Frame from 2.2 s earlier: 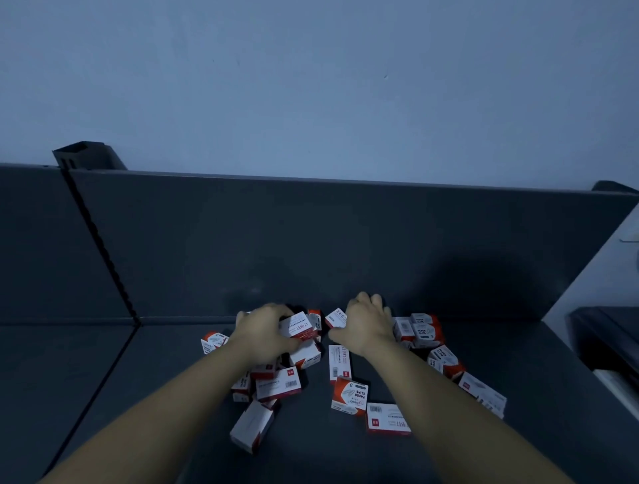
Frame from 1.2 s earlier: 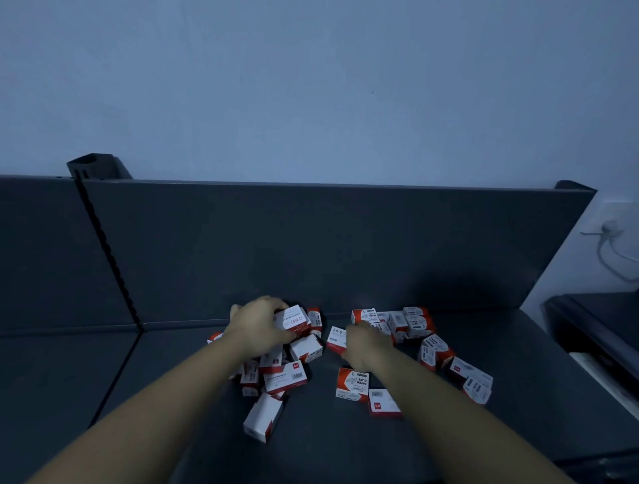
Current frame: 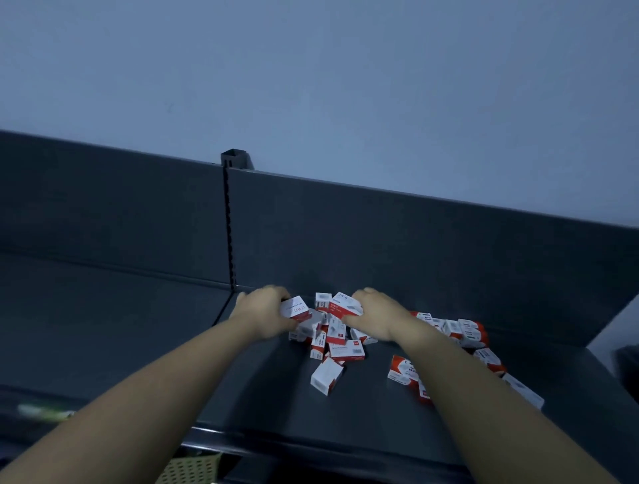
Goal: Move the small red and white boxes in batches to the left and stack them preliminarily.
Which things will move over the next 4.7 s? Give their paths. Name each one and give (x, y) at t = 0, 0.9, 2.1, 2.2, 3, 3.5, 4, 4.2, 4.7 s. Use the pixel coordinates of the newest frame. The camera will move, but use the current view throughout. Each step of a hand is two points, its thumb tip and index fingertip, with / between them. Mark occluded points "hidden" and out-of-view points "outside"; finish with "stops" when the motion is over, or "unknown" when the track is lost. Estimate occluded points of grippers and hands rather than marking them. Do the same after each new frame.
small stack of red and white boxes: (295, 308) (98, 280) outside outside outside outside outside outside outside
small stack of red and white boxes: (344, 306) (198, 286) (49, 268) (35, 269) outside outside outside stops
left hand: (300, 319)/(292, 302) (142, 291)/(140, 281) outside outside outside outside outside outside outside
right hand: (341, 316)/(352, 307) (186, 297)/(205, 287) (34, 276)/(58, 274) (16, 274)/(48, 273) outside outside outside outside outside/(14, 246)

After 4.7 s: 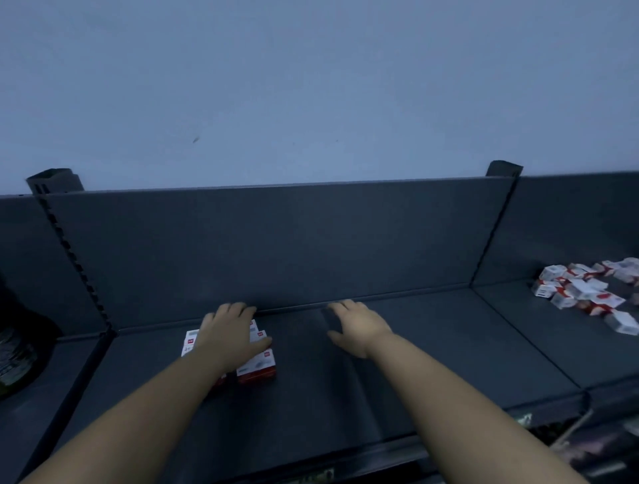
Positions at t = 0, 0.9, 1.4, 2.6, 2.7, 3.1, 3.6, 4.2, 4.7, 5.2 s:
small stack of red and white boxes: (221, 373) (263, 370) hidden hidden hidden hidden hidden hidden hidden hidden
chunky orange and white box: hidden (581, 289) (581, 289) (581, 289) (581, 289) (581, 289) hidden hidden (605, 293) (588, 290)
left hand: (271, 331)/(255, 300) (428, 312)/(408, 276) (443, 304)/(425, 271) (550, 296)/(525, 270) (554, 295)/(529, 269) (563, 286)/(537, 266) (587, 278)/(563, 261) (604, 289)/(576, 271) (624, 304)/(579, 272) (593, 300)/(570, 278)
right hand: (329, 329)/(330, 300) (481, 309)/(478, 275) (495, 302)/(493, 272) (603, 294)/(594, 269) (607, 296)/(594, 273) (609, 282)/(599, 258) (620, 279)/(604, 257) outside/(621, 271) (617, 298)/(591, 277) (599, 297)/(576, 276)

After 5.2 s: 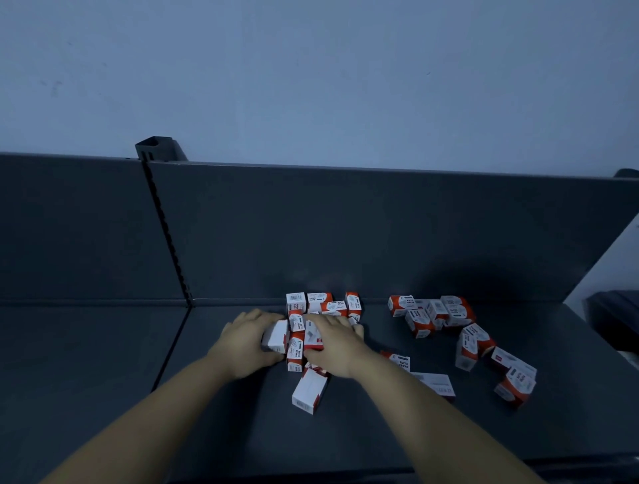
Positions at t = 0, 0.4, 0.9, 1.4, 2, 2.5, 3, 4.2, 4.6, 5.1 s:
pair of flat red and white boxes: (313, 334) (322, 330) (320, 324) (308, 316) (296, 322) (307, 312) (287, 308) (273, 310) (270, 310) (252, 304)
pair of flat red and white boxes: hidden hidden hidden hidden (321, 360) (321, 360) (314, 329) (308, 316) (304, 318) (301, 297)
chunky orange and white box: (277, 336) (246, 342) (252, 364) stops
left hand: (286, 351)/(286, 314) (259, 358)/(244, 331) (278, 348)/(262, 310) (310, 317)/(304, 305) (294, 320)/(291, 309) (299, 312)/(311, 313) (286, 304)/(285, 304) (271, 301)/(266, 305) (268, 304)/(261, 305) (249, 296)/(243, 297)
right hand: (305, 348)/(306, 312) (308, 343)/(319, 304) (306, 339)/(318, 298) (300, 335)/(308, 284) (330, 341)/(335, 326) (294, 321)/(312, 307) (304, 347)/(325, 322) (306, 324)/(322, 295) (305, 332)/(312, 305) (300, 310)/(305, 288)

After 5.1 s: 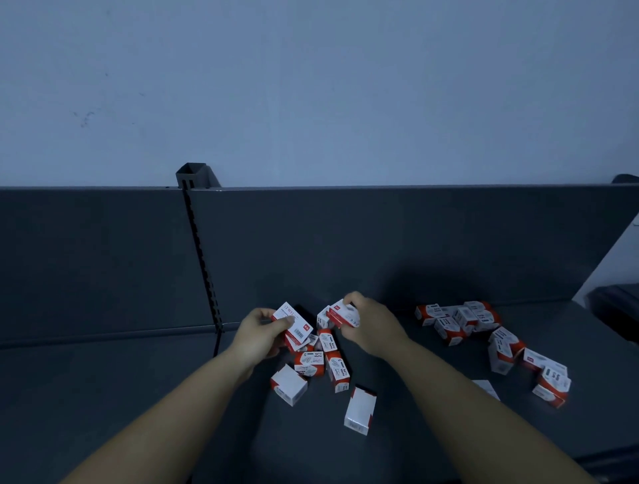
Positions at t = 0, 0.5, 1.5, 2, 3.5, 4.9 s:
pair of flat red and white boxes: (293, 325) (256, 334) (25, 374) outside outside outside
pair of flat red and white boxes: (343, 314) (315, 323) (84, 367) (13, 362) outside outside
left hand: (291, 317)/(283, 319) (251, 333)/(242, 333) outside/(9, 375) outside outside outside
right hand: (341, 328)/(342, 305) (315, 333)/(315, 301) (81, 382)/(105, 328) outside/(32, 329) outside outside

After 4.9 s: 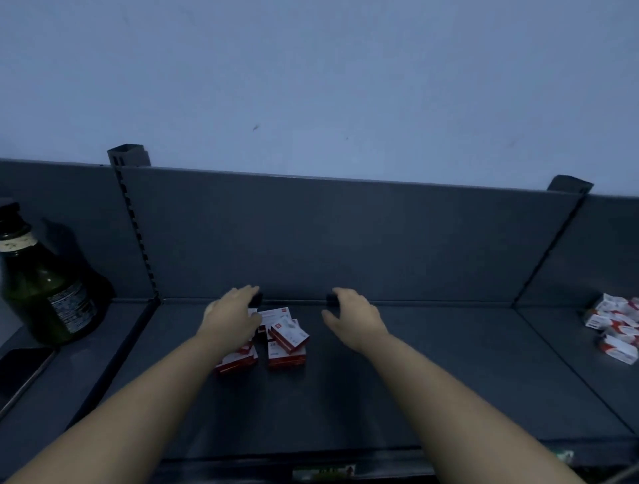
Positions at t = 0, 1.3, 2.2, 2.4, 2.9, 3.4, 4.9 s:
left hand: (257, 309)/(253, 280) (512, 314)/(500, 277) (612, 316)/(600, 282) (637, 322)/(619, 287) (628, 310)/(608, 281) outside/(632, 289) outside
right hand: (325, 309)/(336, 287) (588, 327)/(573, 297) outside outside outside outside outside

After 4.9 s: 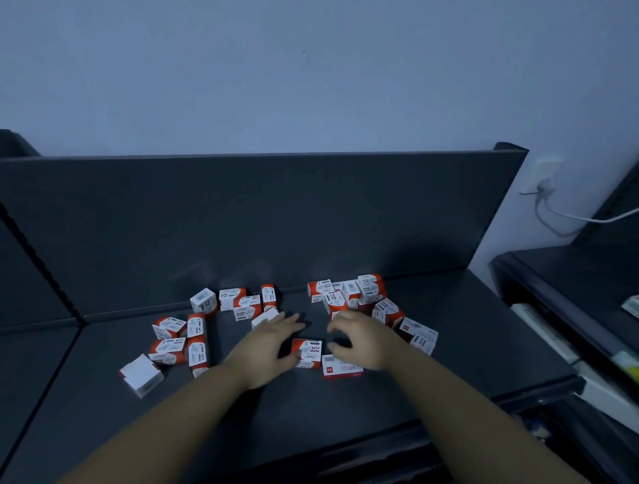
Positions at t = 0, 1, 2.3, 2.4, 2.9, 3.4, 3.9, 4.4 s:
flat red and white box: (341, 366) (341, 347) (194, 310) (181, 317) (144, 333) (19, 359) outside outside
flat red and white box: (417, 330) (413, 327) (407, 309) (405, 308) (277, 306) (165, 334) (41, 354) outside
left hand: (300, 350)/(305, 316) (333, 356)/(344, 330) (198, 319)/(185, 306) (187, 323)/(175, 312) (151, 338)/(137, 325) (28, 365)/(26, 351) outside outside
right hand: (330, 343)/(328, 329) (414, 330)/(419, 318) (402, 323)/(410, 306) (400, 323)/(406, 309) (271, 321)/(272, 302) (162, 350)/(158, 325) (38, 372)/(25, 353) outside

